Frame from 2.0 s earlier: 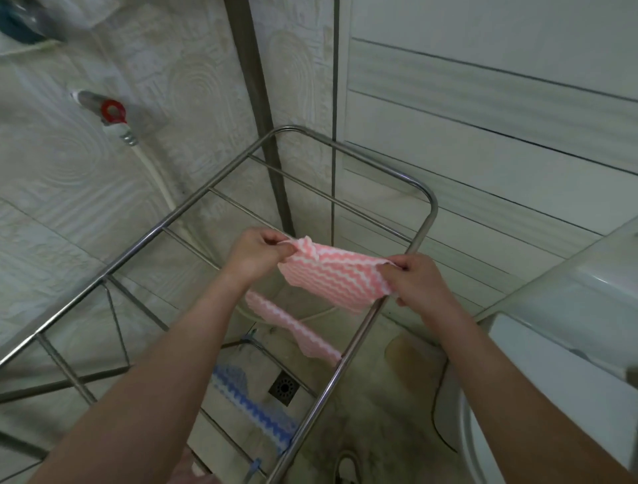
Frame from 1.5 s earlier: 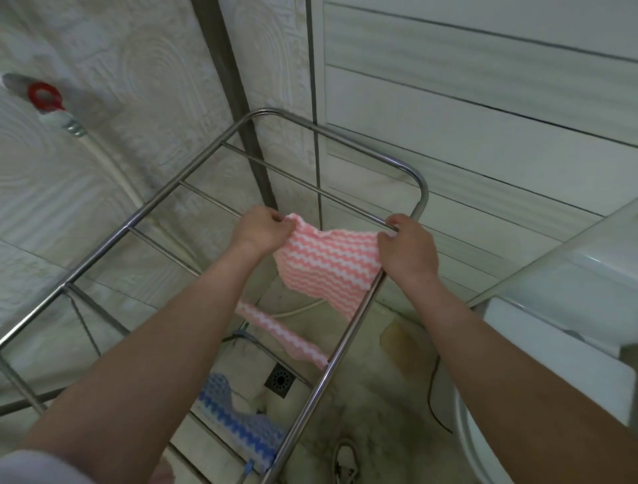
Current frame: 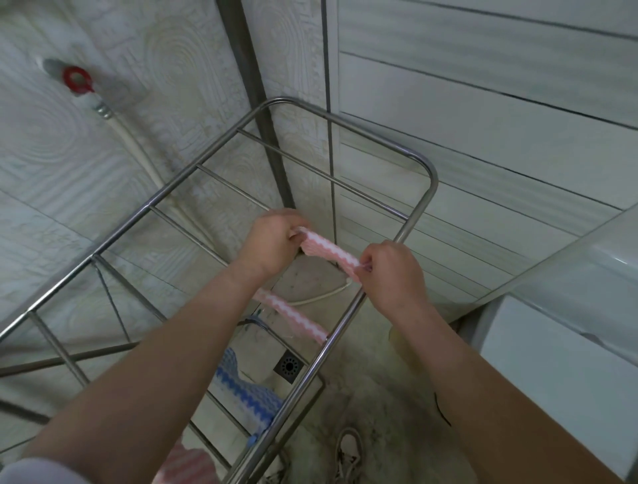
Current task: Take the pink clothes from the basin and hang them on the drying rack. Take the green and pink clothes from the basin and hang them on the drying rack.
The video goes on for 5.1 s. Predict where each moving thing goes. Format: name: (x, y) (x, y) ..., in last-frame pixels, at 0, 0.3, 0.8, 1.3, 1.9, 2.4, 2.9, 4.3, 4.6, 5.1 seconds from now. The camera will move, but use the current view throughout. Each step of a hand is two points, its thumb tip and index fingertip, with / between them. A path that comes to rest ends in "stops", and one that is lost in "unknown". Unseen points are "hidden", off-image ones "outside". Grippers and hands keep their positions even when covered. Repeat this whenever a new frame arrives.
left hand: (299, 237)/(308, 228) (273, 300)/(274, 295) (270, 308)/(270, 297) (256, 373)/(265, 368) outside outside outside outside outside outside
right hand: (358, 265)/(362, 259) (331, 285)/(330, 279) (315, 332)/(320, 330) (340, 389)/(338, 368) outside outside outside outside unknown

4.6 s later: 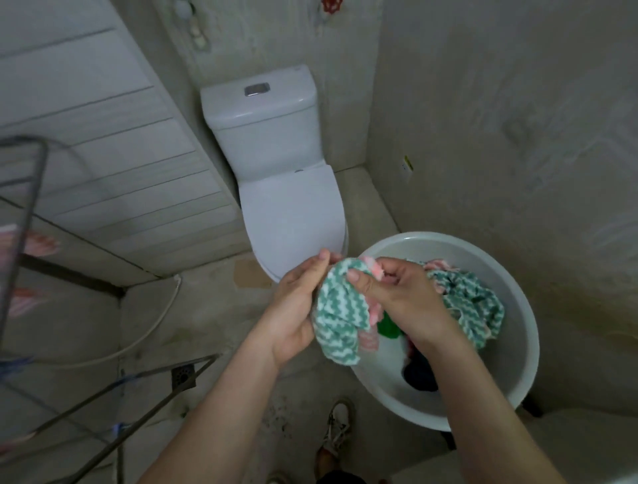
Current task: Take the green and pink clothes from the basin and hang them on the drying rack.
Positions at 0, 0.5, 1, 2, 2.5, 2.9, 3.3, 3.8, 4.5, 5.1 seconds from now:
green zigzag cloth: (341, 311) (188, 424) outside hidden hidden hidden outside outside outside hidden
pink zigzag cloth: (373, 299) (222, 364) outside outside outside outside outside outside outside hidden
left hand: (334, 259)/(348, 264) (198, 357)/(215, 345) outside unknown
right hand: (351, 272)/(352, 286) (203, 350)/(201, 304) outside outside outside outside outside outside outside unknown

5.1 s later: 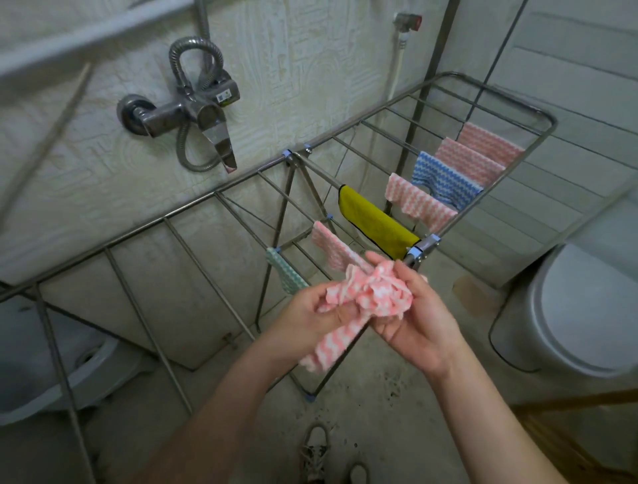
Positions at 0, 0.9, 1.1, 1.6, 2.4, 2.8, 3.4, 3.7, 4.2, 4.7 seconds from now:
pink zigzag cloth: (357, 307) (285, 317) (247, 331) (256, 314) (222, 334) (248, 338) (243, 345) (236, 325) (227, 338) (227, 338)
pink zigzag cloth: hidden (196, 388) (168, 382) (164, 339) (182, 355) (188, 361) (191, 345) (193, 337) (159, 351) (174, 365)
left hand: (361, 308)/(365, 296) (231, 298)/(232, 291) (233, 294)/(246, 281) (223, 287)/(238, 279) (185, 326)/(209, 323) (231, 311)/(232, 293) (241, 309)/(231, 293) (218, 309)/(225, 293) (187, 328)/(180, 298) (189, 341)/(210, 311)
right hand: (388, 263)/(360, 257) (320, 319)/(301, 299) (294, 337)/(275, 294) (263, 302)/(267, 301) (228, 374)/(237, 384) (268, 339)/(270, 343) (259, 361)/(269, 366) (251, 346)/(259, 353) (198, 334)/(189, 333) (195, 343)/(188, 313)

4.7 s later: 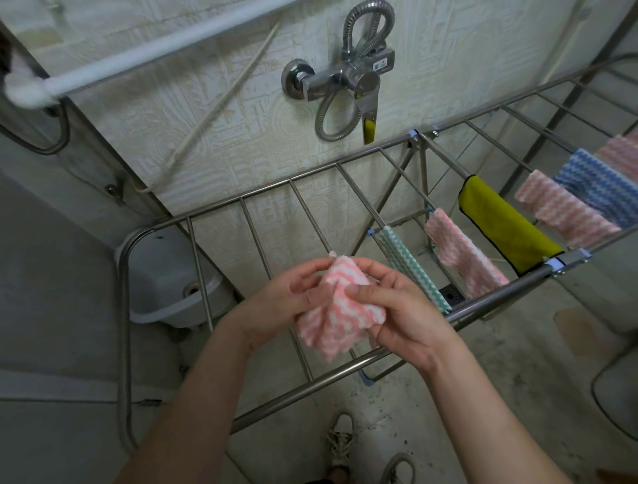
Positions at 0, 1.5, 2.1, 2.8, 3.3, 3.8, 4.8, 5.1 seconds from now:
pink zigzag cloth: (339, 307) (274, 317) (287, 328) (294, 332) (300, 324) (300, 324) hidden hidden
left hand: (339, 291)/(346, 270) (238, 308)/(261, 315) (282, 286)/(277, 274) (287, 287)/(277, 268) (345, 243)/(354, 242) (553, 295)/(556, 299) outside outside
right hand: (344, 294)/(330, 266) (262, 377)/(255, 370) (296, 365)/(310, 358) (357, 307)/(373, 319) (378, 298)/(376, 295) (572, 320)/(566, 330) outside outside

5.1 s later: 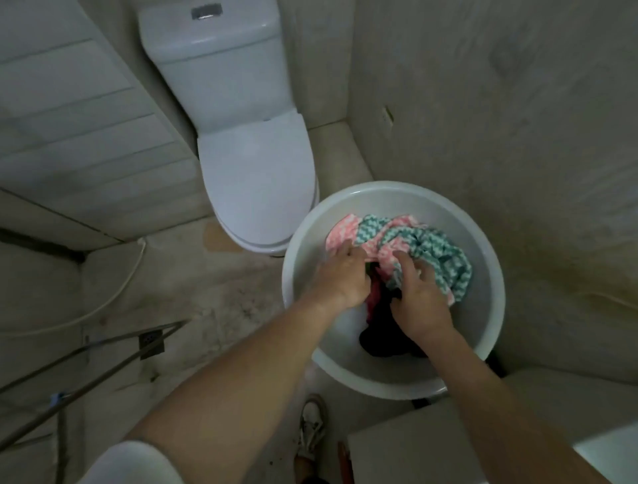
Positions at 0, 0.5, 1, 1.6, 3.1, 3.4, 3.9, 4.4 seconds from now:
green zigzag cloth: (372, 230) (352, 253) (336, 209) (331, 291) (7, 264) (65, 225) (178, 213) (99, 236)
bunch of pink zigzag cloth: (349, 236) (382, 259) (374, 258) (360, 282) (112, 281) (175, 261) (245, 285) (208, 267)
green zigzag cloth: (431, 255) (413, 273) (403, 238) (381, 337) hidden (81, 394) (292, 407) (292, 407)
left hand: (363, 275)/(362, 251) (358, 277)/(357, 286) (331, 237)/(338, 240) (341, 238)/(361, 239) outside (13, 268)/(87, 246) (167, 246)/(220, 236) outside/(15, 241)
right hand: (399, 296)/(396, 252) (409, 266)/(403, 271) (420, 261)/(439, 266) (370, 246)/(361, 219) (49, 232)/(27, 265) (142, 199)/(156, 214) (258, 248)/(252, 245) (154, 246)/(160, 243)

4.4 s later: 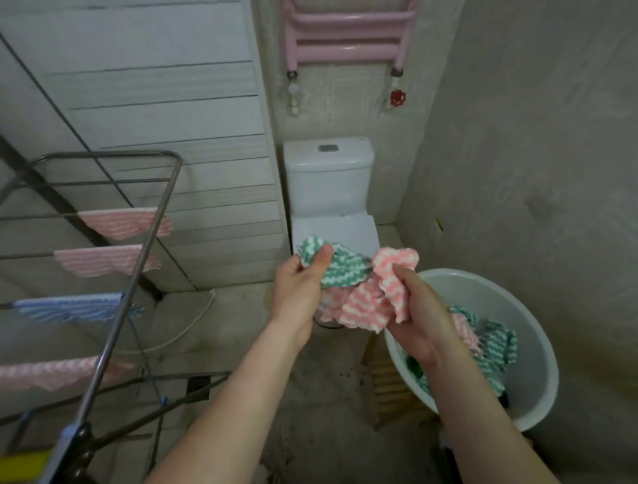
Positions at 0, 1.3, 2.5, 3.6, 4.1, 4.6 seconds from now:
green zigzag cloth: (336, 263) (88, 224) (117, 132) (136, 172) stops
bunch of pink zigzag cloth: (377, 292) (174, 243) (177, 148) (179, 166) (159, 160) (165, 160)
left hand: (334, 249)/(338, 255) (69, 183)/(96, 199) (89, 116)/(96, 124) (107, 155)/(110, 161) (117, 168)/(106, 168) (112, 175)/(111, 175)
right hand: (387, 269)/(370, 271) (138, 211)/(149, 230) (157, 135)/(157, 142) (158, 150)/(168, 156) (156, 176)/(163, 174) (160, 170)/(165, 176)

